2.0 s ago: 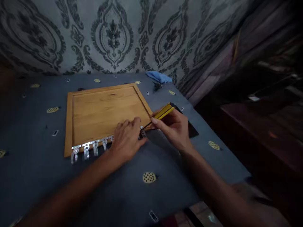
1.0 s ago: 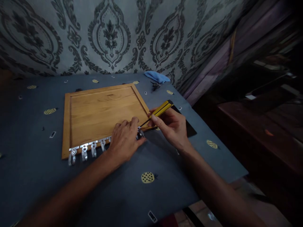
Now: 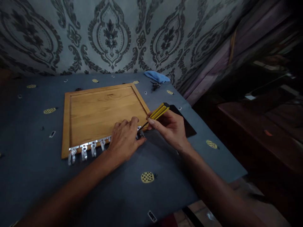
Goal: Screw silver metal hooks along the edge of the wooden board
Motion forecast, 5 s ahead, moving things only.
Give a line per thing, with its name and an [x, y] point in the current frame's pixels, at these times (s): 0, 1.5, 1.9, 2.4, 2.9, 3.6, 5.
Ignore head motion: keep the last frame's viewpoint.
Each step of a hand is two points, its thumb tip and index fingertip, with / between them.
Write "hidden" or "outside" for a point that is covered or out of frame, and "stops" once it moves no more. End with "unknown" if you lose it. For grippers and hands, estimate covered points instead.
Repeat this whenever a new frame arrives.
yellow and black screwdriver: [156, 115] [128, 109] [128, 109] [128, 109] [128, 109] [128, 99] [144, 110]
left hand: [143, 137]/[138, 125] [141, 137]/[138, 126] [141, 136]/[138, 126] [141, 136]/[137, 126] [122, 109]/[126, 104] [122, 100]/[122, 98] [148, 108]/[148, 105]
right hand: [144, 122]/[148, 117] [143, 120]/[140, 119] [145, 145]/[138, 134] [144, 142]/[137, 133] stops

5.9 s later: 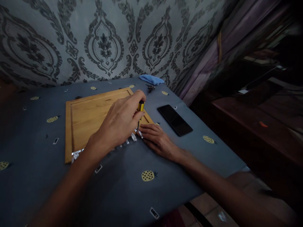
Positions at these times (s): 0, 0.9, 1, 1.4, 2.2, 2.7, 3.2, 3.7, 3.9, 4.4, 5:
left hand: [140, 112]/[145, 104] [143, 111]/[144, 108] [142, 111]/[144, 107] [138, 110]/[145, 104] [138, 110]/[144, 105] [143, 110]/[146, 109] [138, 112]/[149, 107] [137, 111]/[145, 106] [138, 112]/[146, 108] [146, 114]/[146, 112] [139, 112]/[152, 104]

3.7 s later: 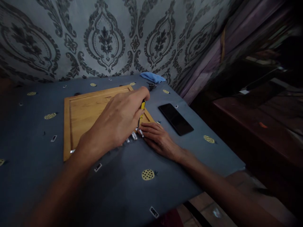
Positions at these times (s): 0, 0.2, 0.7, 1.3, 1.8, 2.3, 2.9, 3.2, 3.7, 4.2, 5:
yellow and black screwdriver: [143, 110] [143, 109] [145, 109] [146, 109] [145, 107] [147, 110] hidden hidden hidden hidden [138, 117]
left hand: [139, 109]/[148, 104] [140, 110]/[149, 106] [148, 112]/[148, 110] [142, 110]/[155, 102] [141, 110]/[152, 105] [143, 110]/[152, 109] [140, 111]/[152, 106] [142, 112]/[156, 107] [143, 112]/[154, 109] [147, 112]/[153, 111] [139, 107]/[147, 101]

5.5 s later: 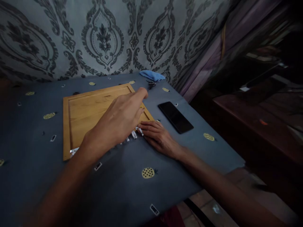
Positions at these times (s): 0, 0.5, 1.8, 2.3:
yellow and black screwdriver: [141, 107] hidden [138, 107] [112, 117]
left hand: [140, 108]/[146, 103] [146, 110]/[148, 108] [136, 105]/[145, 101] [110, 113]/[111, 111]

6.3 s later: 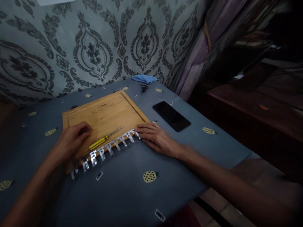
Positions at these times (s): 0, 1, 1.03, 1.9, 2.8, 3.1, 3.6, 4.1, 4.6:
left hand: [88, 133]/[89, 132] [130, 126]/[134, 124] [130, 126]/[133, 124] [130, 128]/[134, 126] [131, 127]/[136, 124] [132, 128]/[135, 128] [131, 124]/[133, 126] [134, 132]/[134, 127] [136, 141]/[133, 122]

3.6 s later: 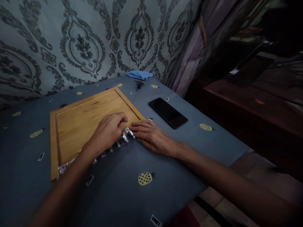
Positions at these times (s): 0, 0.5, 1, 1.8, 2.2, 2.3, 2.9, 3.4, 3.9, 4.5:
left hand: [124, 122]/[127, 125] [127, 131]/[128, 125] [131, 140]/[127, 120] [131, 137]/[125, 120] stops
right hand: [137, 139]/[126, 136] [136, 139]/[126, 135] [137, 139]/[125, 134] [137, 134]/[129, 133] [128, 128]/[129, 129] [127, 128]/[129, 130] [128, 129]/[128, 131] [127, 128]/[128, 128] [131, 124]/[129, 124] [118, 116]/[115, 118]

